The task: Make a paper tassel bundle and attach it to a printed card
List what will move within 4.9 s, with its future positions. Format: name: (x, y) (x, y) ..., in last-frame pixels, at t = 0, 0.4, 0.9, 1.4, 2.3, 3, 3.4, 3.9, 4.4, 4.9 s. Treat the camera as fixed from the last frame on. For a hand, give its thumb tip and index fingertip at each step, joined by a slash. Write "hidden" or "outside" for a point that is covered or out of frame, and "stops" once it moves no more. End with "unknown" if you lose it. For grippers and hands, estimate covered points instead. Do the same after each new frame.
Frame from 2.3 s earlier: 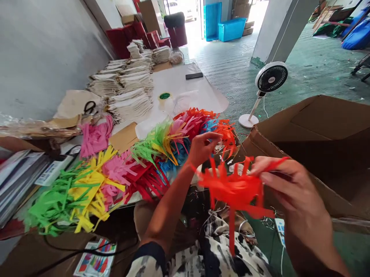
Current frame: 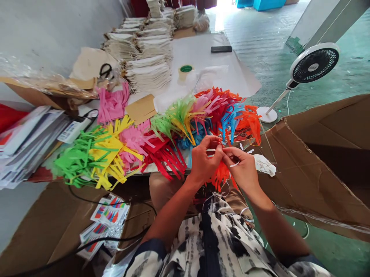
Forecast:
orange paper tassel: (220, 175) (220, 170) (212, 171) (216, 177) (214, 173) (211, 171) (210, 169) (210, 168) (212, 169) (215, 168)
white string: (234, 165) (239, 159) (235, 153) (230, 168) (226, 151) (223, 146) (222, 146) (224, 143) (225, 147) (226, 150)
left hand: (222, 146)/(222, 143) (227, 146)/(222, 145) (224, 151)/(221, 151) (234, 162)/(227, 158) (224, 154)/(220, 152) (222, 148)/(216, 146) (219, 144)/(214, 143) (218, 142)/(213, 141) (222, 147)/(217, 146) (223, 146)/(219, 143)
right hand: (219, 153)/(218, 154) (221, 149)/(220, 150) (227, 141)/(228, 131) (230, 145)/(229, 127) (225, 148)/(220, 134) (224, 150)/(219, 148) (228, 149)/(224, 148) (229, 149)/(226, 149) (226, 149)/(224, 152) (224, 150)/(222, 151)

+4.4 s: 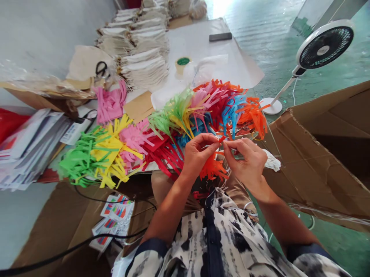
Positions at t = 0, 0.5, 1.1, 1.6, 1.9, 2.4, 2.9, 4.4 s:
orange paper tassel: (212, 167) (215, 166) (220, 163) (233, 161) (234, 161) (235, 161) (231, 166) (232, 169)
blue paper tassel: (234, 109) (234, 109) (234, 109) (234, 109) (236, 105) (231, 123) (227, 146) (223, 146)
white string: (225, 143) (227, 146) (238, 140) (256, 130) (259, 129) (258, 130) (241, 129) (232, 132)
left hand: (222, 143)/(217, 142) (223, 143)/(219, 139) (228, 134)/(230, 130) (238, 126)/(240, 130) (236, 92)/(230, 94) (236, 103)/(230, 101) (242, 139)/(235, 135) (228, 129)/(221, 130)
right hand: (226, 145)/(225, 148) (224, 147)/(222, 148) (237, 140)/(235, 141) (260, 128)/(256, 129) (260, 127)/(255, 129) (258, 128)/(253, 128) (239, 131)/(237, 130) (230, 133)/(230, 135)

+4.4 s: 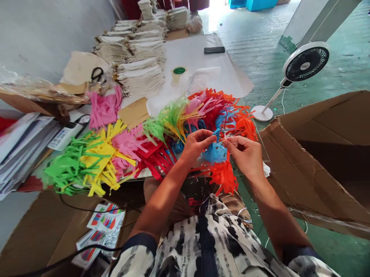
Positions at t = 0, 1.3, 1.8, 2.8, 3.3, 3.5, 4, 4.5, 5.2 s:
orange paper tassel: (224, 175) (225, 176) (226, 176) (221, 174) (221, 175) (219, 176) (215, 173) (218, 176) (218, 174)
blue paper tassel: (216, 152) (216, 156) (217, 157) (215, 152) (214, 156) (214, 156) (209, 155) stops
left hand: (219, 137)/(214, 137) (221, 141)/(219, 145) (223, 145)/(222, 145) (223, 141)/(221, 138) (221, 143)/(224, 141) (219, 143)/(222, 141) (220, 140)/(216, 139) (221, 140)/(213, 137) (222, 149)/(216, 139)
right hand: (222, 140)/(222, 142) (218, 146)/(220, 151) (219, 148)/(225, 156) (223, 141)/(223, 141) (220, 143)/(221, 143) (220, 143)/(220, 144) (220, 138)/(220, 141) (217, 142)/(218, 146) (220, 145)/(221, 148)

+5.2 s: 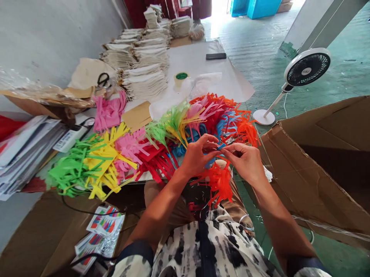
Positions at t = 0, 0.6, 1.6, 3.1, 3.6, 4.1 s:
orange paper tassel: (219, 179) (220, 180) (222, 178) (222, 165) (232, 155) (238, 153)
blue paper tassel: (210, 157) (213, 156) (218, 151) (214, 148) (226, 138) (232, 132)
white string: (224, 147) (225, 149) (233, 158) (247, 161) (252, 151) (254, 154)
left hand: (223, 154)/(217, 143) (224, 158)/(222, 147) (234, 154)/(228, 151) (214, 122)/(217, 124) (208, 117)/(219, 117) (219, 101)/(216, 98)
right hand: (221, 149)/(222, 152) (223, 152)/(223, 149) (229, 140)/(229, 142) (249, 127)/(248, 132) (264, 113)/(261, 117) (261, 116)/(259, 120)

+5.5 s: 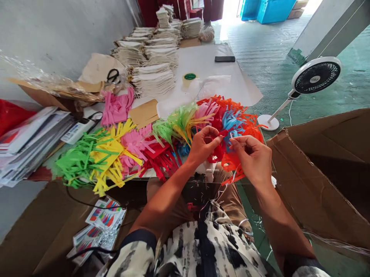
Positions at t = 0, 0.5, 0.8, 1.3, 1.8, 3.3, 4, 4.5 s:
orange paper tassel: (232, 165) (233, 165) (235, 164) (235, 166) (239, 167) (242, 175) stops
blue paper tassel: (231, 139) (232, 139) (233, 140) (233, 142) (234, 144) (238, 151) (241, 153) (239, 155)
red paper tassel: (216, 150) (217, 147) (221, 150) (222, 157) (224, 161) (217, 163) (224, 163) (224, 167)
pink paper tassel: (206, 112) (206, 112) (206, 112) (206, 112) (206, 112) (202, 112) (215, 150) (220, 154)
white string: (232, 178) (233, 179) (233, 179) (234, 180) (241, 171) (252, 167) (248, 167) (248, 171)
left hand: (227, 138)/(218, 138) (229, 144)/(223, 143) (232, 148)/(228, 147) (230, 137)/(227, 137) (242, 152)/(240, 147) (203, 98)/(206, 100) (236, 130)/(233, 129) (241, 143)/(234, 139)
right hand: (230, 140)/(229, 142) (229, 143)/(229, 148) (231, 143)/(230, 145) (230, 146)/(228, 142) (244, 140)/(244, 141) (250, 129)/(250, 134) (247, 130)/(244, 132) (239, 133)/(238, 133)

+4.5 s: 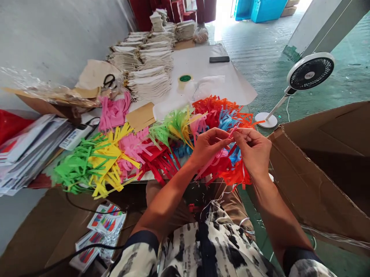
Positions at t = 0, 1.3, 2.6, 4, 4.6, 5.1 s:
blue paper tassel: (234, 155) (234, 158) (240, 145) (244, 147) (242, 149) (249, 146)
red paper tassel: (220, 167) (219, 169) (221, 159) (224, 159) (225, 159) (229, 155)
pink paper tassel: (215, 154) (215, 153) (218, 154) (218, 150) (217, 151) (221, 147)
white string: (243, 169) (244, 172) (242, 164) (246, 166) (245, 166) (249, 164)
left hand: (235, 142)/(228, 138) (225, 135)/(221, 139) (223, 146)/(225, 144) (166, 135)/(176, 138) (174, 132)/(176, 134) (171, 129)/(174, 129)
right hand: (233, 132)/(232, 132) (226, 137)/(228, 145) (246, 120)/(249, 121) (245, 124)/(247, 124) (242, 125)/(245, 125) (254, 121)/(256, 120)

